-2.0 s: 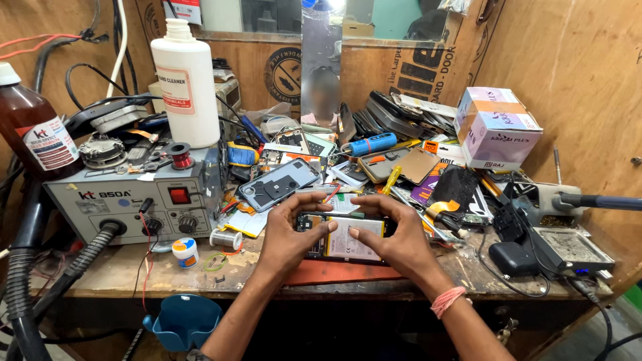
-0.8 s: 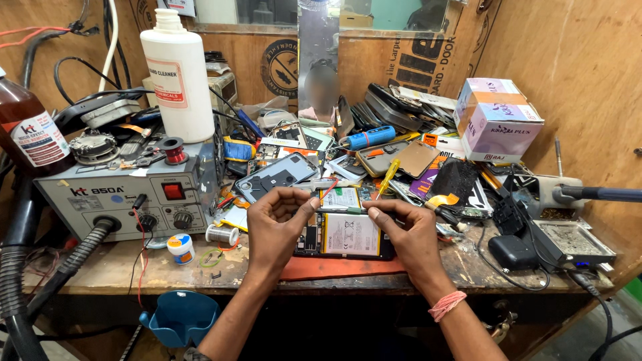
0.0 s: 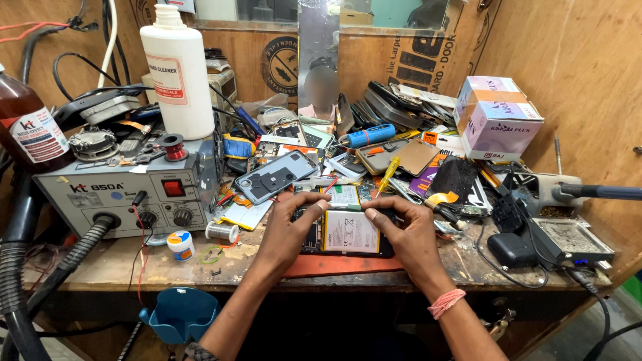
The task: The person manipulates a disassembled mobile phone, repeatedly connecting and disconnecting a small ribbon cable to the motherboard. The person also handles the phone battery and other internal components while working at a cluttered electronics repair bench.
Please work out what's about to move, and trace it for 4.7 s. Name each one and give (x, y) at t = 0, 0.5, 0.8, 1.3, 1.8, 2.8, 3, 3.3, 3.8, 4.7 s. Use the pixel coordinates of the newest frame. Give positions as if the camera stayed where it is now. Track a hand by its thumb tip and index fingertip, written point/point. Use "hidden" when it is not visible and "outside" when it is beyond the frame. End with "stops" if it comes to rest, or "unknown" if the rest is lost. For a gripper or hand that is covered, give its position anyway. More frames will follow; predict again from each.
left hand: (323, 206)/(326, 200) (321, 203)/(321, 206) (321, 204)/(320, 205) (320, 204)/(320, 205) (300, 193)/(313, 196) (315, 202)/(308, 199) (315, 203)/(307, 200) (314, 202)/(305, 200) (332, 217)/(327, 204) (334, 220)/(328, 206)

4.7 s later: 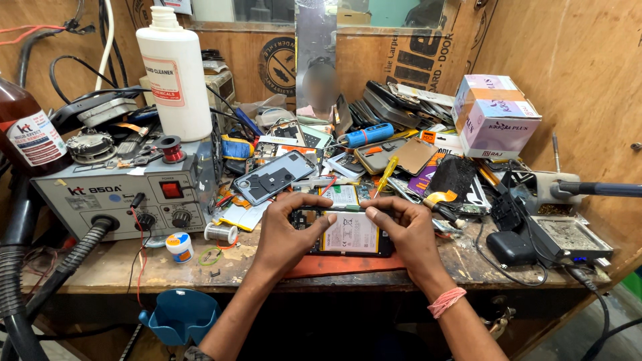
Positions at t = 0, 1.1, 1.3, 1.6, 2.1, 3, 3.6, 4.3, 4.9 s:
left hand: (332, 220)/(327, 206) (332, 215)/(330, 205) (330, 216)/(331, 207) (325, 216)/(341, 211) (324, 218)/(341, 215) (326, 213)/(343, 207) (347, 229)/(354, 211) (345, 225)/(351, 218) (337, 225)/(350, 216)
right hand: (368, 213)/(363, 204) (364, 213)/(362, 210) (364, 216)/(362, 211) (364, 215)/(363, 212) (362, 207)/(363, 215) (370, 208)/(365, 214) (366, 215)/(364, 215) (380, 204)/(365, 211) (366, 214)/(364, 213)

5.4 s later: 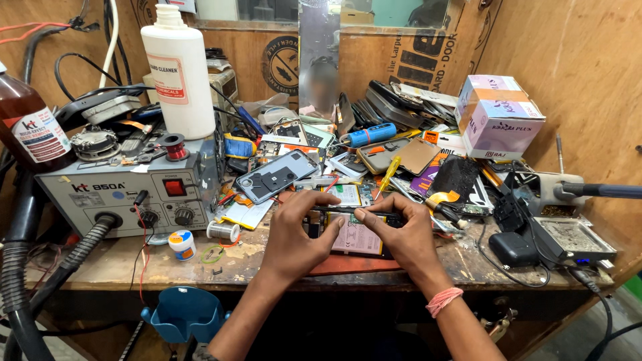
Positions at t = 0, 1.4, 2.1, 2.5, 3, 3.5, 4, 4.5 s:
opened black smartphone with exposed battery: (349, 233) (343, 224) (345, 221) stops
left hand: (340, 220)/(334, 204) (328, 209)/(331, 201) (323, 202)/(327, 193) (318, 200)/(324, 193) (303, 197)/(321, 192) (319, 205)/(325, 194) (312, 203)/(326, 196) (320, 210)/(324, 197)
right hand: (357, 214)/(365, 214) (347, 211)/(360, 209) (345, 206)/(361, 202) (344, 204)/(361, 201) (338, 208)/(361, 203) stops

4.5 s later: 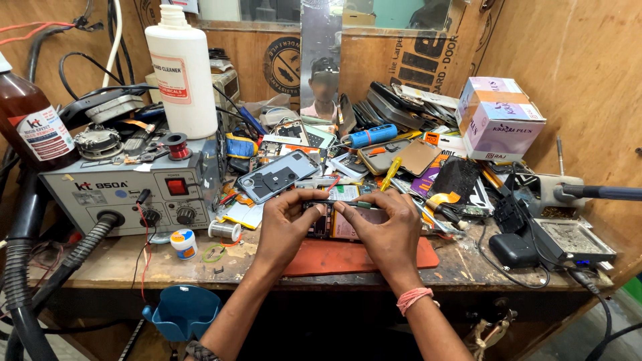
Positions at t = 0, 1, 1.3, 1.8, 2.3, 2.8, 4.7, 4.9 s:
left hand: (321, 209)/(325, 197) (315, 208)/(315, 193) (314, 204)/(312, 200) (314, 204)/(308, 202) (317, 204)/(310, 201) (314, 202)/(312, 200) (310, 201)/(301, 199) (316, 202)/(306, 189)

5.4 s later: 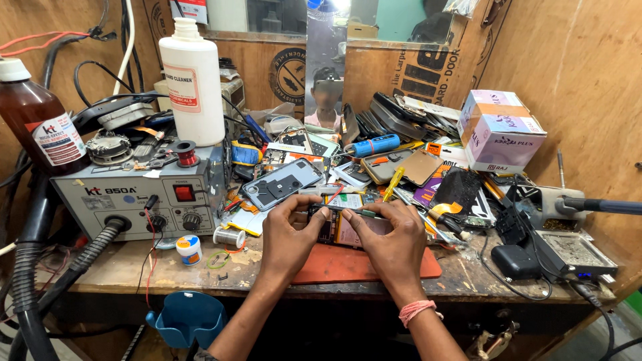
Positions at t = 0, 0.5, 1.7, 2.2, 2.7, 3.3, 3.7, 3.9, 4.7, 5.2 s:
right hand: (346, 215)/(366, 210) (346, 216)/(365, 211) (347, 214)/(366, 209) (337, 215)/(352, 209) (334, 215)/(354, 212) (335, 215)/(351, 211) (334, 216)/(353, 213) (333, 217)/(355, 214) (334, 217)/(356, 213) (332, 217)/(354, 208)

